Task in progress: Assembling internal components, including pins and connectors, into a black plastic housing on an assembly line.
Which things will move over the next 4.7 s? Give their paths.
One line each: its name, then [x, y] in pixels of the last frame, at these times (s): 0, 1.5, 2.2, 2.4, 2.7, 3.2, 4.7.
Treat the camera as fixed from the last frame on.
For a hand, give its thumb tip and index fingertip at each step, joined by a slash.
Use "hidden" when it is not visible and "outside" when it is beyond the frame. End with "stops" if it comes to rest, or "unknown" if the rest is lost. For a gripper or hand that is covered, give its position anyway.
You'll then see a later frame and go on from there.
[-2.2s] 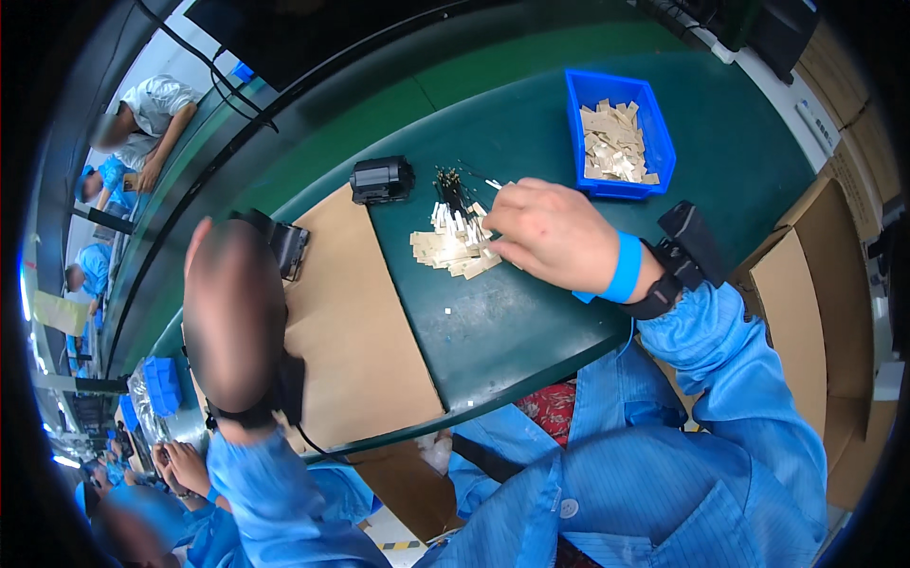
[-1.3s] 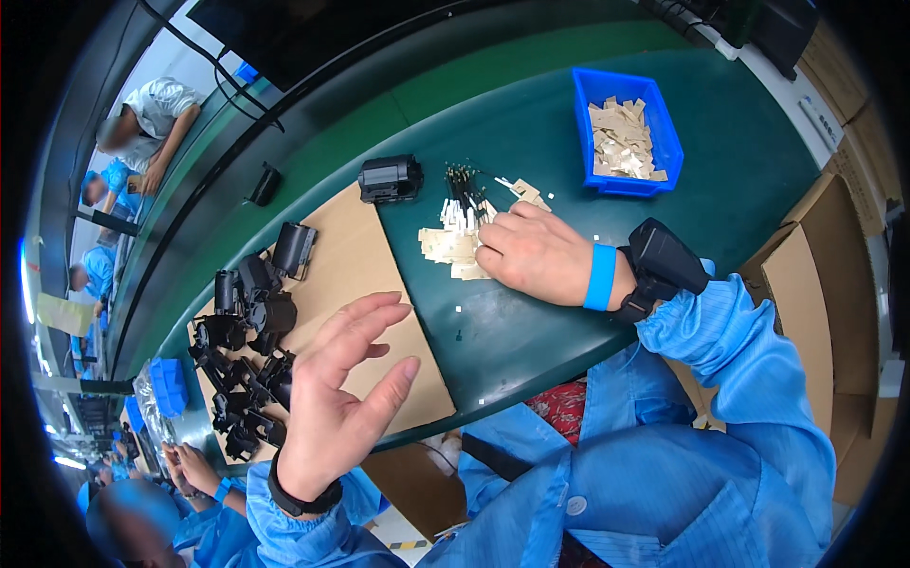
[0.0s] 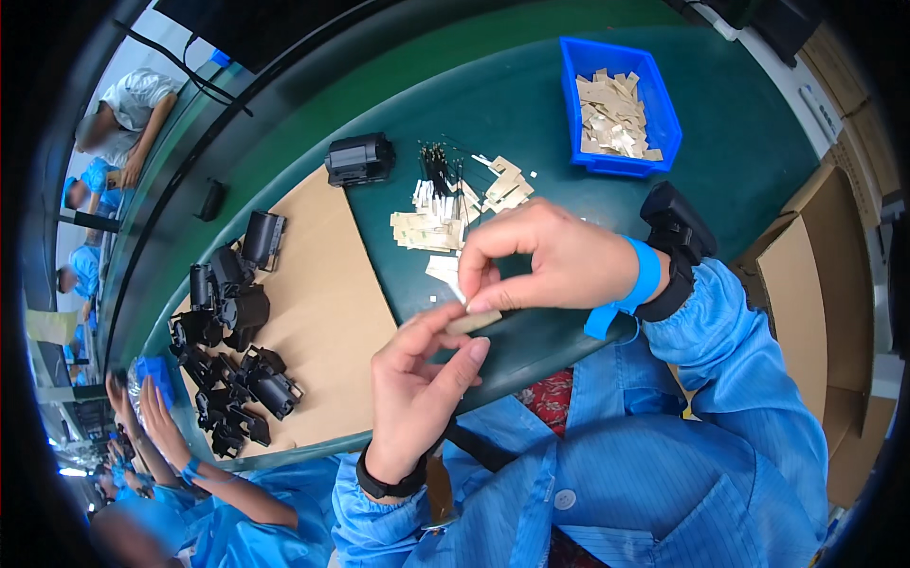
flexible antenna with wire: [471, 318] [507, 388] [490, 341] [492, 340] [477, 338] [447, 349] [469, 326]
left hand: [478, 345]/[458, 297] [493, 401]/[513, 399] [500, 360]/[513, 340] [503, 363]/[512, 346] [471, 375]/[467, 358] [442, 369]/[447, 357] [293, 409]/[278, 391]
right hand: [481, 301]/[480, 285] [579, 207]/[577, 200] [532, 359]/[508, 329] [515, 368]/[499, 345] [506, 349]/[485, 330] [484, 365]/[467, 336] [479, 316]/[486, 307]

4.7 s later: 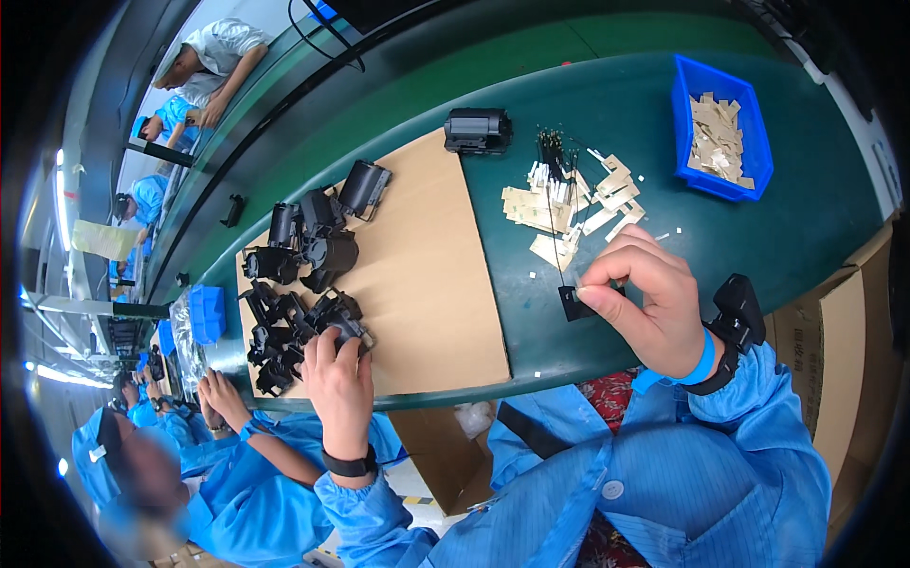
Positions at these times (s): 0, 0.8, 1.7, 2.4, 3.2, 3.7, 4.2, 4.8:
black plastic housing: [346, 327] [580, 321] [577, 304] [581, 303] [584, 301] [589, 301] [589, 300] [611, 304]
flexible antenna with wire: [574, 301] [585, 293] [538, 342] [538, 342] [536, 341] [536, 341] [531, 343] [526, 341]
left hand: [358, 359]/[349, 338] [506, 358]/[502, 315] [533, 377]/[503, 296] [538, 372]/[507, 296] [546, 365]/[511, 300] [548, 361]/[510, 301] [544, 358]/[509, 301] [539, 360]/[510, 294]
right hand: [585, 294]/[593, 286] [604, 288]/[590, 285] [557, 350]/[565, 339] [555, 349]/[564, 340] [557, 346]/[563, 339] [556, 346]/[562, 340] [556, 346]/[562, 340] [595, 312]/[590, 281]

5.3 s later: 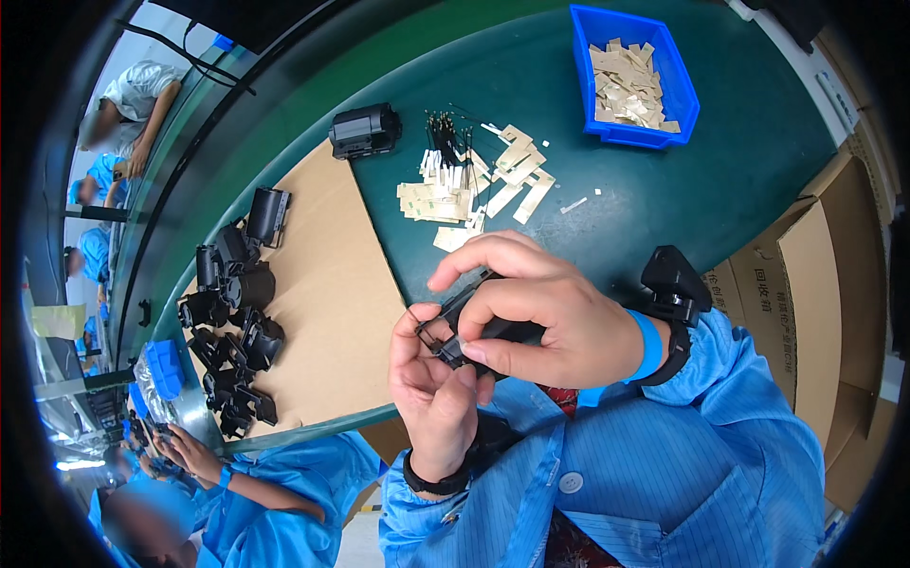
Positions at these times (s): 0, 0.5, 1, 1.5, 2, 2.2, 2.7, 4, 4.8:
black plastic housing: [466, 321] [473, 325] [474, 330] [473, 335] [477, 332] [476, 331] [472, 332] [444, 314] [417, 308]
flexible antenna with wire: [451, 351] [458, 343] [455, 346] [453, 347] [460, 349] [461, 348] [451, 347] [421, 339] [415, 341]
left hand: [470, 369]/[431, 302] [463, 362]/[431, 298] [451, 355]/[426, 297] [449, 347]/[432, 302] [455, 347]/[432, 307] [456, 349]/[432, 308] [457, 344]/[430, 300] [445, 364]/[404, 298] [440, 361]/[375, 308]
right hand: [479, 346]/[477, 333] [488, 314]/[465, 287] [486, 322]/[459, 296] [485, 329]/[459, 306] [489, 329]/[466, 309] [491, 326]/[469, 304] [487, 334]/[466, 305] [481, 343]/[461, 307] [470, 351]/[463, 326]

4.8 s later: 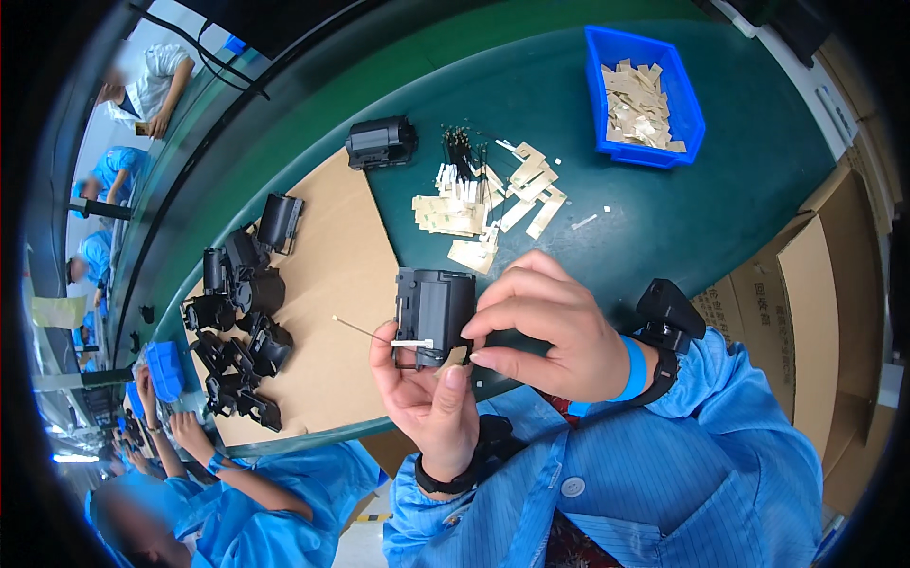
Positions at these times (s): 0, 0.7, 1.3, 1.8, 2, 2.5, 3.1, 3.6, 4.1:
black plastic housing: [434, 318] [441, 313] [466, 316] [470, 313] [474, 315] [482, 311] [498, 305] [488, 338] [206, 191]
flexible antenna with wire: [431, 351] [440, 350] [444, 357] [455, 351] [459, 352] [461, 348] [456, 340] [448, 352] hidden
small beige backing paper: [455, 358] [467, 357] [657, 107] hidden hidden hidden hidden hidden hidden
left hand: [456, 370]/[391, 317] [471, 366]/[384, 322] [460, 374]/[404, 315] [482, 364]/[413, 309] [493, 363]/[422, 311] [496, 363]/[429, 306] [502, 368]/[428, 301] [465, 361]/[440, 309] [201, 182]/[182, 189]
right hand: [486, 361]/[481, 336] [486, 353]/[497, 338] [661, 125]/[665, 119] [505, 348]/[519, 324] [510, 336]/[528, 323] [507, 323]/[527, 318] [472, 343]/[473, 242] [490, 317]/[490, 283] [559, 223]/[553, 202]

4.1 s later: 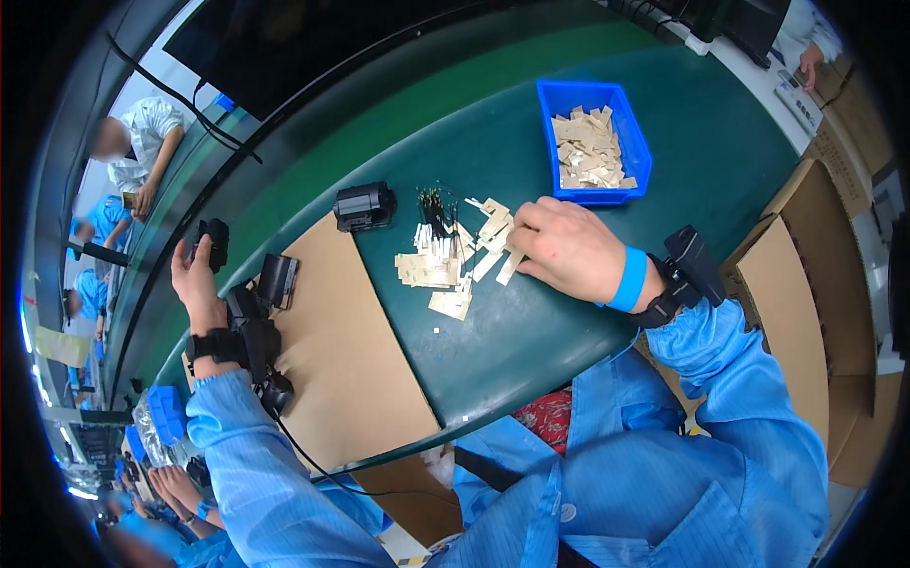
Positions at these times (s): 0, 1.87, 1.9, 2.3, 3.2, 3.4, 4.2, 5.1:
black plastic housing: [212, 243] [175, 311] stops
flexible antenna with wire: hidden [485, 347] [485, 353] [475, 371] [490, 392] [488, 383] [480, 362] [458, 377]
left hand: [205, 234]/[186, 239] [468, 370]/[477, 361] [474, 377]/[482, 365] [471, 394]/[475, 370] [477, 408]/[485, 397] [475, 405]/[482, 389] [478, 395]/[478, 364] [453, 393]/[453, 386]
right hand: [530, 266]/[523, 248] [487, 318]/[486, 309] [486, 329]/[485, 319] [490, 388]/[473, 358] [535, 272]/[521, 271] [599, 158]/[591, 149] [496, 388]/[481, 359] [488, 368]/[470, 333]

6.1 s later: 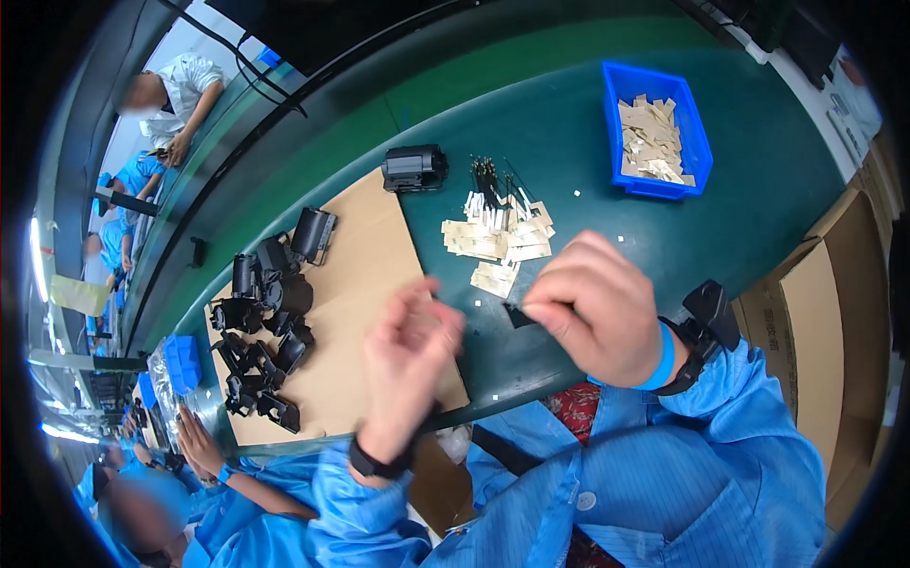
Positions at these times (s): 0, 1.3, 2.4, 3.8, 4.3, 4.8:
black plastic housing: [313, 236] [489, 354] [496, 329] stops
flexible antenna with wire: [518, 312] [536, 314] [494, 369] [490, 365] [489, 364] hidden
left hand: [452, 310]/[436, 277] [419, 363]/[449, 314] [413, 362]/[453, 318] [489, 384]/[461, 317] [496, 379]/[463, 319] [500, 377]/[461, 317]
right hand: [533, 315]/[539, 301] [547, 298]/[535, 300] [516, 364]/[521, 362] stops

